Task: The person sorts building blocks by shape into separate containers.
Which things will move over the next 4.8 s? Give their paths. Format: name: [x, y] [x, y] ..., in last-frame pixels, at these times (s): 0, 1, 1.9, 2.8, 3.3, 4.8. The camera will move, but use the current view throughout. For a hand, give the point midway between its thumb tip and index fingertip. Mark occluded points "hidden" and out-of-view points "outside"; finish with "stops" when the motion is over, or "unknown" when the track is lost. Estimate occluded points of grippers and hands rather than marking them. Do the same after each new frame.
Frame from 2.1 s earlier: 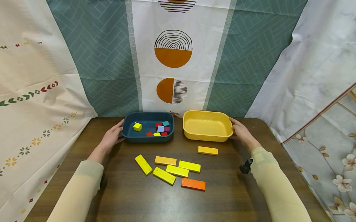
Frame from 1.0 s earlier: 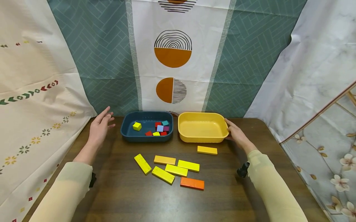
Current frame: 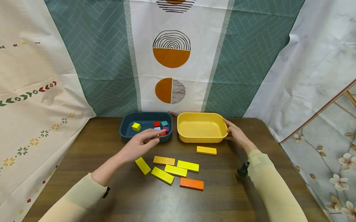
dark orange rectangular block: [192, 183] [192, 183] [192, 183] [195, 183] [193, 160] [192, 124]
left hand: [160, 136] [185, 180] [190, 185] [191, 183] [190, 162] [188, 126]

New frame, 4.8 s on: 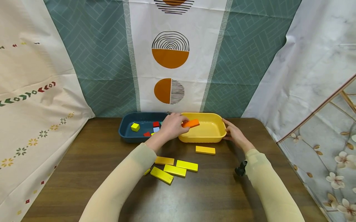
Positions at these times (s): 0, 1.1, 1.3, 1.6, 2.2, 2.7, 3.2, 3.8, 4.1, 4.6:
dark orange rectangular block: [191, 124] [189, 133] stops
left hand: [187, 126] [189, 122] [189, 122] [187, 124] [171, 134] [159, 146] [149, 155] [140, 167] stops

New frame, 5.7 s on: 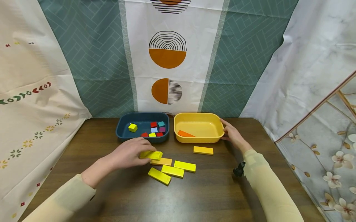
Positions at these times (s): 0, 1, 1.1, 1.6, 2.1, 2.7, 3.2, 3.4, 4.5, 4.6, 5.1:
yellow rectangular block: [151, 155] [181, 132] [182, 131] [187, 126] [191, 124] [191, 134] stops
left hand: [152, 158] [180, 134] [181, 134] [186, 128] [190, 125] [187, 124] [185, 125] [182, 124] [171, 139] [170, 141] [164, 149]

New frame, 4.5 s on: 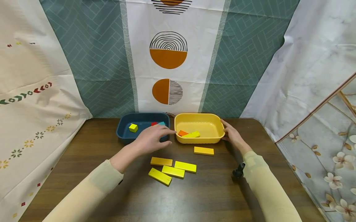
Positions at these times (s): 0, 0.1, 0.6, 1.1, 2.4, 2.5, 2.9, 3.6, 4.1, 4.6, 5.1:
light orange rectangular block: [162, 162] [162, 162] [162, 162] [162, 162] [163, 161] [163, 162] [163, 160] [168, 147] [173, 134] [179, 126] [187, 124]
left hand: [172, 139] [170, 141] [164, 150] [160, 159] [159, 163] [159, 163] [160, 162] [165, 150] [170, 136] [176, 128] [183, 125]

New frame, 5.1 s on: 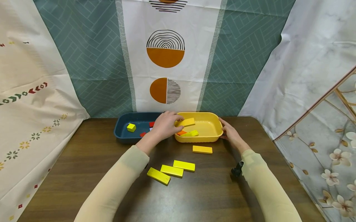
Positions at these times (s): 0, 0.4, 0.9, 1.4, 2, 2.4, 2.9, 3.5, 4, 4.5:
left hand: [181, 124] [184, 125] [186, 126] [187, 124] [186, 122] [181, 122] [175, 131] [170, 146] [162, 159] [153, 169]

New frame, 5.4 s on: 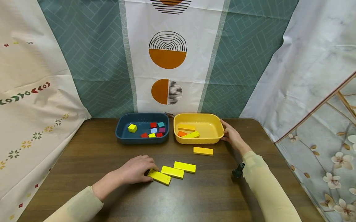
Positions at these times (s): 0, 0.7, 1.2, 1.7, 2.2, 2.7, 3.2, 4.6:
yellow rectangular block: [160, 177] [159, 176] [163, 168] [167, 159] [170, 150] [173, 142] [176, 133] [188, 120]
left hand: [154, 177] [153, 176] [157, 168] [160, 160] [164, 152] [166, 144] [169, 135] [181, 122]

